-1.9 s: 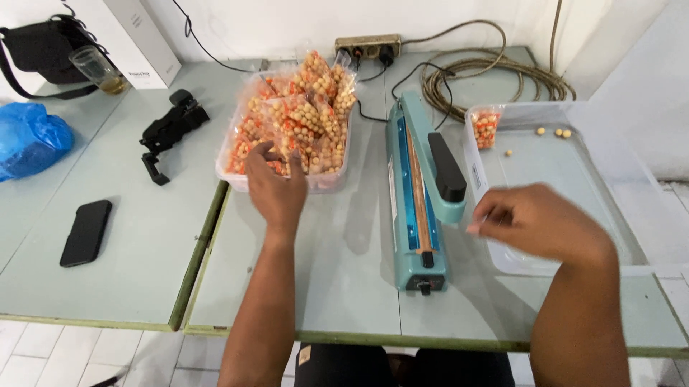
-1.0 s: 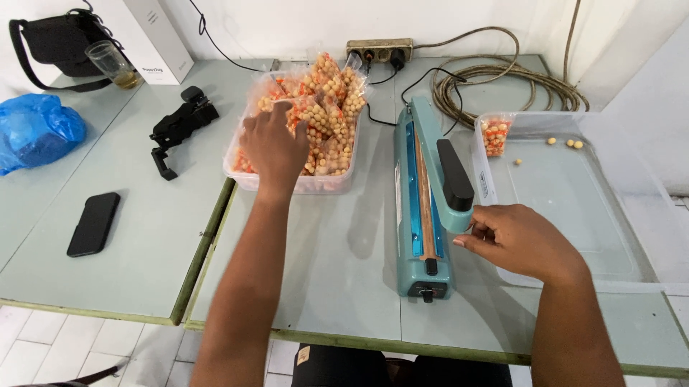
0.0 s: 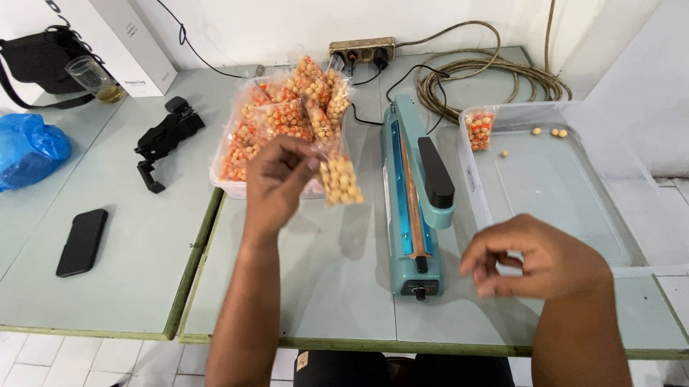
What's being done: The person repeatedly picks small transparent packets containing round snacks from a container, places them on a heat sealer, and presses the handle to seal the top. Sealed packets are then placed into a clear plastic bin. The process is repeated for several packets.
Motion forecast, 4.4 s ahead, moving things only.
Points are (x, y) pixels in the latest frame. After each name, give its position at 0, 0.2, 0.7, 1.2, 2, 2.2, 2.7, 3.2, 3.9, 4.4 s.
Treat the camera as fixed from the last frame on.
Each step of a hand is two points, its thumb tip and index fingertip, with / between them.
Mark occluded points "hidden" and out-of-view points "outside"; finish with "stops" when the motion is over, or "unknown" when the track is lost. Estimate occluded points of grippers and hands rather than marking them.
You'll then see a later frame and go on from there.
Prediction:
small clear packet of round snacks: (340, 178) (358, 211) (398, 263) (424, 256) (431, 263) (427, 263) (418, 265) (419, 265) (414, 261) (417, 257)
left hand: (318, 159)/(314, 156) (341, 189)/(331, 168) (392, 252)/(380, 223) (419, 275)/(413, 239) (426, 266)/(422, 249) (417, 252)/(415, 241) (411, 245)/(408, 241) (418, 257)/(415, 247) (412, 250)/(410, 240) (406, 240)/(407, 238)
right hand: (479, 296)/(466, 275) (453, 338)/(439, 307) (407, 281)/(426, 250) (444, 257)/(444, 246) (444, 260)/(446, 250) (444, 250)/(447, 249) (439, 254)/(440, 247) (428, 265)/(429, 251) (438, 250)/(437, 244) (443, 242)/(441, 243)

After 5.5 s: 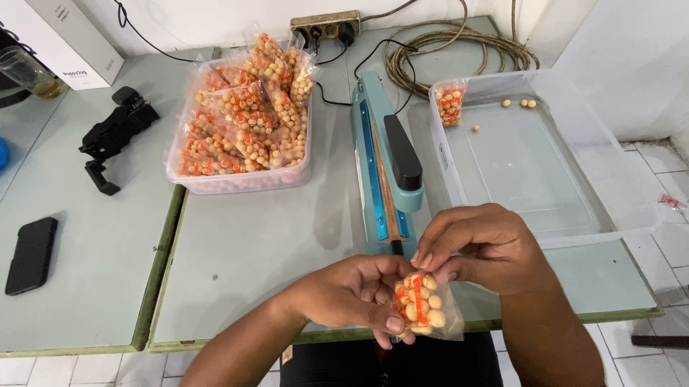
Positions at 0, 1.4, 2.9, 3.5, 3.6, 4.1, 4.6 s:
small clear packet of round snacks: (423, 304) (341, 170) (358, 173) stops
teal heat sealer arm with black handle: (394, 142) (394, 142) (394, 142) (394, 142) (394, 142) (389, 151) (389, 161)
left hand: (401, 327)/(427, 290) (327, 172)/(340, 162) (347, 169)/(345, 167) stops
right hand: (438, 275)/(428, 268) (465, 202)/(455, 183) (462, 185)/(456, 171) (425, 194)/(417, 187) (426, 198)/(427, 188) (416, 213)/(406, 191) (406, 235)/(403, 217)

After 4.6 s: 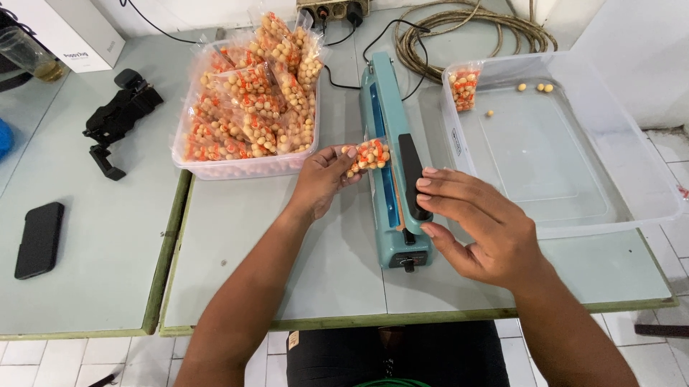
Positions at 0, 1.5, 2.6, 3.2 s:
right hand: (423, 221)/(421, 202) (419, 233)/(419, 217) (411, 232)/(411, 226) (413, 232)/(413, 224)

